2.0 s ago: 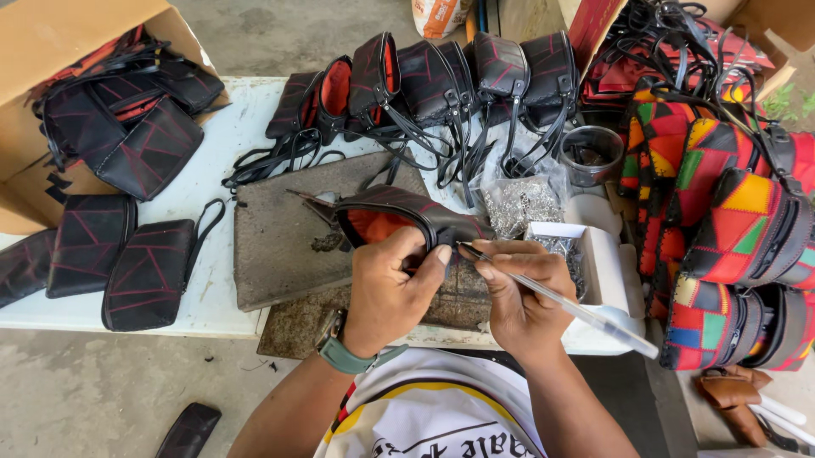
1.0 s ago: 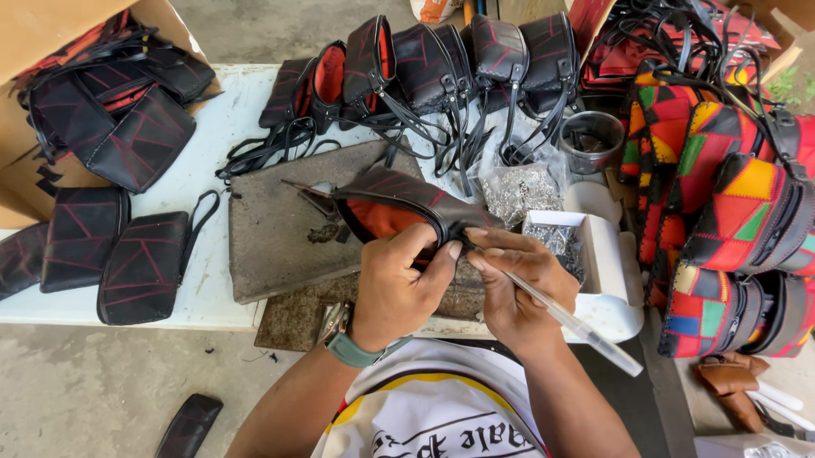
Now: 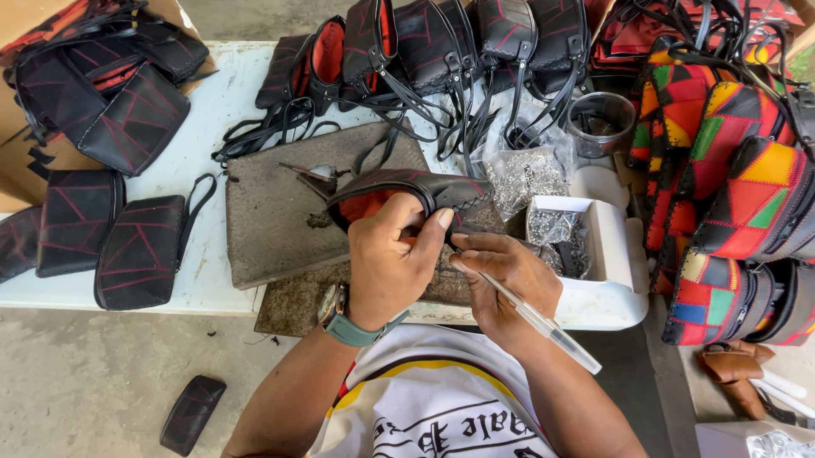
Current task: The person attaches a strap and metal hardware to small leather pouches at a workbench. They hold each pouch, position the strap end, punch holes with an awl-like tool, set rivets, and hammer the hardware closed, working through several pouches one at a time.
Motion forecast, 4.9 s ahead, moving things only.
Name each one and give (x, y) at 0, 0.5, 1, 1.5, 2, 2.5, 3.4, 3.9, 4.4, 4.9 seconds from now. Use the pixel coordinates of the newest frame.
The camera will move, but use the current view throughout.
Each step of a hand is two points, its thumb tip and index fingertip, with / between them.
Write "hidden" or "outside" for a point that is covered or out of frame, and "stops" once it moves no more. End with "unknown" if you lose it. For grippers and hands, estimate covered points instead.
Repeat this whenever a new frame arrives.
black leather pouch with red lining: (414, 198) (427, 193) (428, 191) (427, 192) (425, 203) (425, 207) (424, 207) (424, 208) (394, 218) (394, 217)
clear ballpoint pen: (528, 312) (531, 315) (531, 325) (536, 322) (542, 314) (564, 289) (592, 295) (535, 307) (462, 216) (552, 193)
small black leather tab: (451, 232) (456, 230) (458, 232) (458, 234) (457, 238) (462, 247) (451, 237) (453, 238) hidden hidden
left hand: (447, 212)/(428, 221) (449, 209)/(432, 219) (454, 211)/(437, 220) (456, 213)/(434, 227) (455, 218)/(435, 229) (456, 239)/(447, 241) (445, 223)/(437, 229) (442, 224)/(428, 231) (427, 245)/(420, 244) (382, 215)/(370, 238)
right hand: (456, 258)/(468, 258) (460, 256)/(476, 258) (468, 260)/(472, 260) (465, 266)/(473, 265) (473, 264)/(464, 264) (480, 247)/(496, 245) (494, 255)/(516, 253) (455, 272)/(472, 267) (446, 241)/(455, 232) (559, 224)/(572, 217)

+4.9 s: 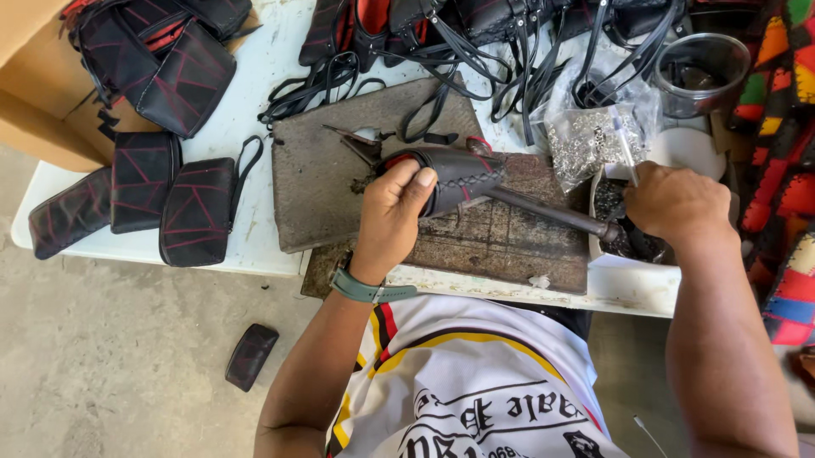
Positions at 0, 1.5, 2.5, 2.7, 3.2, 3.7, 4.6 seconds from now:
black leather pouch with red lining: (443, 177) (447, 331) (389, 352) (391, 356) (391, 375) (397, 344) (389, 315)
clear ballpoint pen: (627, 153) (570, 203) stops
gray square work mat: (363, 163) (386, 162) (378, 202) (373, 208) stops
thin metal hole punch: (350, 135) (350, 135) (350, 135) (350, 135) (347, 147) (345, 158) (343, 271)
left hand: (430, 174)/(416, 199) (304, 201)/(294, 225) (299, 225)/(282, 245) (310, 201)/(300, 192) (344, 173)/(347, 175) (366, 177)/(361, 156) (374, 273)/(364, 266)
right hand: (630, 189)/(646, 181) (502, 386)/(501, 359) (422, 400)/(412, 370) (419, 407)/(413, 374) (431, 423)/(421, 393) (434, 385)/(420, 367) (417, 352)/(406, 317)

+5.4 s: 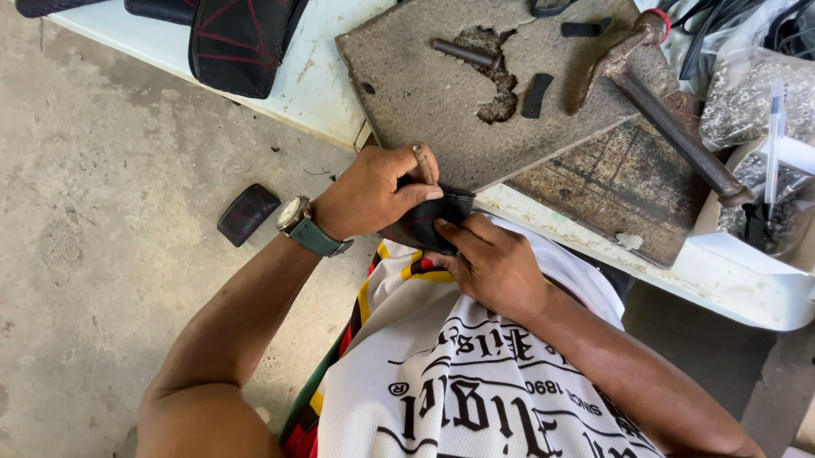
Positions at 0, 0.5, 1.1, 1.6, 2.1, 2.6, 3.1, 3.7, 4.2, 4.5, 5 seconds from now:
black leather pouch with red lining: (428, 219) (436, 214) (441, 208) (439, 207) (437, 215) (420, 214) (425, 208) (420, 203) (421, 210) (423, 210) (431, 208)
claw hammer with red-rimmed head: (666, 123) (650, 97) outside (520, 176) (613, 121) (648, 149) stops
thin metal hole punch: (423, 165) (422, 167) (432, 186) (437, 186) (441, 186) (390, 111) (369, 117) (381, 121) (385, 154) (385, 155) (402, 167)
left hand: (436, 193)/(426, 182) (439, 185)/(428, 174) (447, 189)/(436, 173) (442, 187)/(432, 173) (439, 198)/(433, 179) (426, 127)/(408, 132) (424, 129)/(419, 133) (411, 135)/(404, 132) (417, 174)/(410, 168) (422, 179)/(415, 173) (435, 184)/(418, 176)
right hand: (440, 265)/(443, 223) (641, 122)/(666, 98) (714, 128)/(750, 108) (603, 182)/(605, 154) (574, 170)/(600, 125) (441, 263)/(440, 233) (445, 248)/(422, 223) (421, 232)/(420, 211) (424, 247)/(439, 215) (426, 247)/(439, 215) (591, 160)/(627, 132)

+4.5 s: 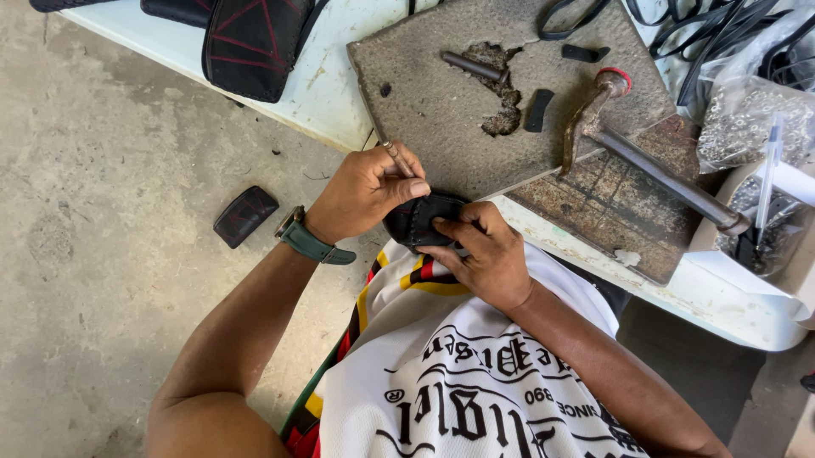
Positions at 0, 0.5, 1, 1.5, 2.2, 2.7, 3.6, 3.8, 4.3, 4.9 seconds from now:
black leather pouch with red lining: (424, 219) (433, 217) (433, 214) (423, 202) (421, 208) (414, 210) (393, 224) (395, 253) (591, 104) (582, 122)
claw hammer with red-rimmed head: (655, 169) (655, 169) (782, 58) outside (649, 150) (670, 171) stops
thin metal hole punch: (401, 164) (418, 170) (422, 176) (413, 170) (402, 172) (385, 153) (422, 55) (429, 49) hidden hidden
left hand: (425, 188)/(418, 181) (438, 193)/(421, 184) (436, 198)/(417, 192) (425, 182)/(409, 177) (416, 186)/(416, 177) (411, 170)/(405, 169) (424, 87)/(397, 97) (430, 80)/(394, 77) (584, 113)/(569, 47) (578, 114)/(565, 69)
right hand: (426, 256)/(441, 224) (593, 176)/(628, 150) (698, 108)/(716, 102) (671, 145)/(710, 155) (621, 161)/(627, 122) (429, 200)/(443, 185) (414, 216)/(428, 206) (420, 262)/(432, 252) (618, 168)/(634, 168) (775, 128)/(785, 121)

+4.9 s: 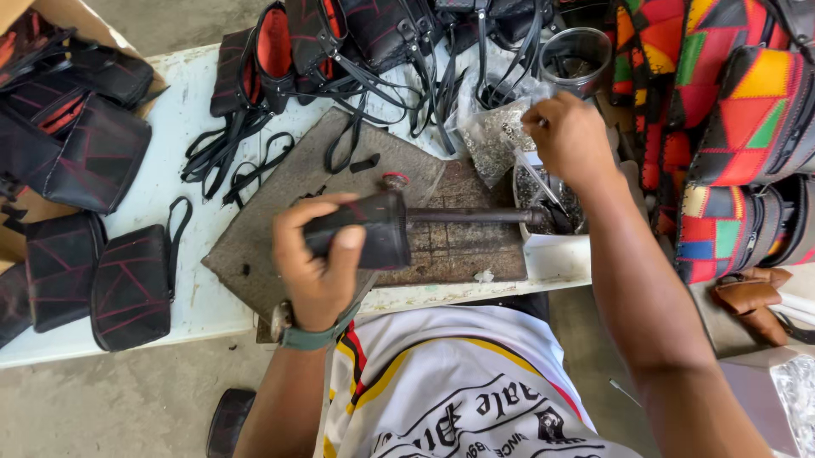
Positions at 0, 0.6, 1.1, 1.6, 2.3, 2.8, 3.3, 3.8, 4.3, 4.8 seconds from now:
black leather pouch with red lining: (359, 232) (370, 247) (364, 239) (374, 241) (367, 238) (374, 243) (371, 245) stops
left hand: (350, 231)/(323, 210) (374, 247)/(351, 221) (371, 233)/(346, 210) (379, 231)/(355, 206) (376, 237)/(347, 211) (385, 241)/(355, 215) (383, 238)/(354, 212) (379, 235)/(353, 210) (373, 235)/(347, 212) (373, 235)/(341, 216)
right hand: (522, 131)/(525, 123) (497, 121)/(511, 113) (452, 206)/(443, 202) (416, 242)/(440, 217) (501, 122)/(504, 111) (496, 134)/(498, 126) (502, 134)/(502, 125) (500, 138)/(502, 128) (519, 115)/(513, 106) (399, 227)/(414, 197)

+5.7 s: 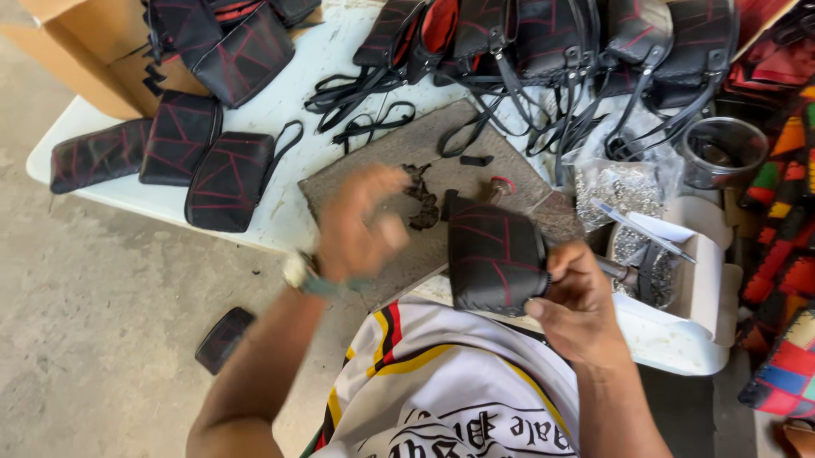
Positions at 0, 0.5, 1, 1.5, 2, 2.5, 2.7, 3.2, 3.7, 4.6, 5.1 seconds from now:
black leather pouch with red lining: (497, 256) (576, 183) (586, 170) (590, 164) stops
black wrist strap with metal clasp: (374, 126) (374, 127) (346, 115) (462, 153) (474, 159) (452, 171) (467, 173) (445, 199) (425, 168) (423, 220) (384, 222)
left hand: (408, 223)/(401, 185) (363, 135)/(350, 127) (335, 115)/(327, 100) (411, 149)/(411, 138) (392, 125)/(398, 115) (447, 129)/(472, 130) (459, 129)/(483, 129) (416, 114)/(430, 134) (419, 122)/(454, 141) (410, 135)/(430, 142) (388, 179)/(400, 164)
right hand: (527, 307)/(555, 271) (602, 245)/(623, 227) (601, 224)/(623, 181) (505, 185)/(518, 172) (536, 151)/(519, 167) (470, 234)/(476, 212) (478, 262)/(503, 202) (488, 248)/(496, 283) (551, 264)/(514, 221) (443, 315)/(451, 347) (444, 198)/(466, 191)

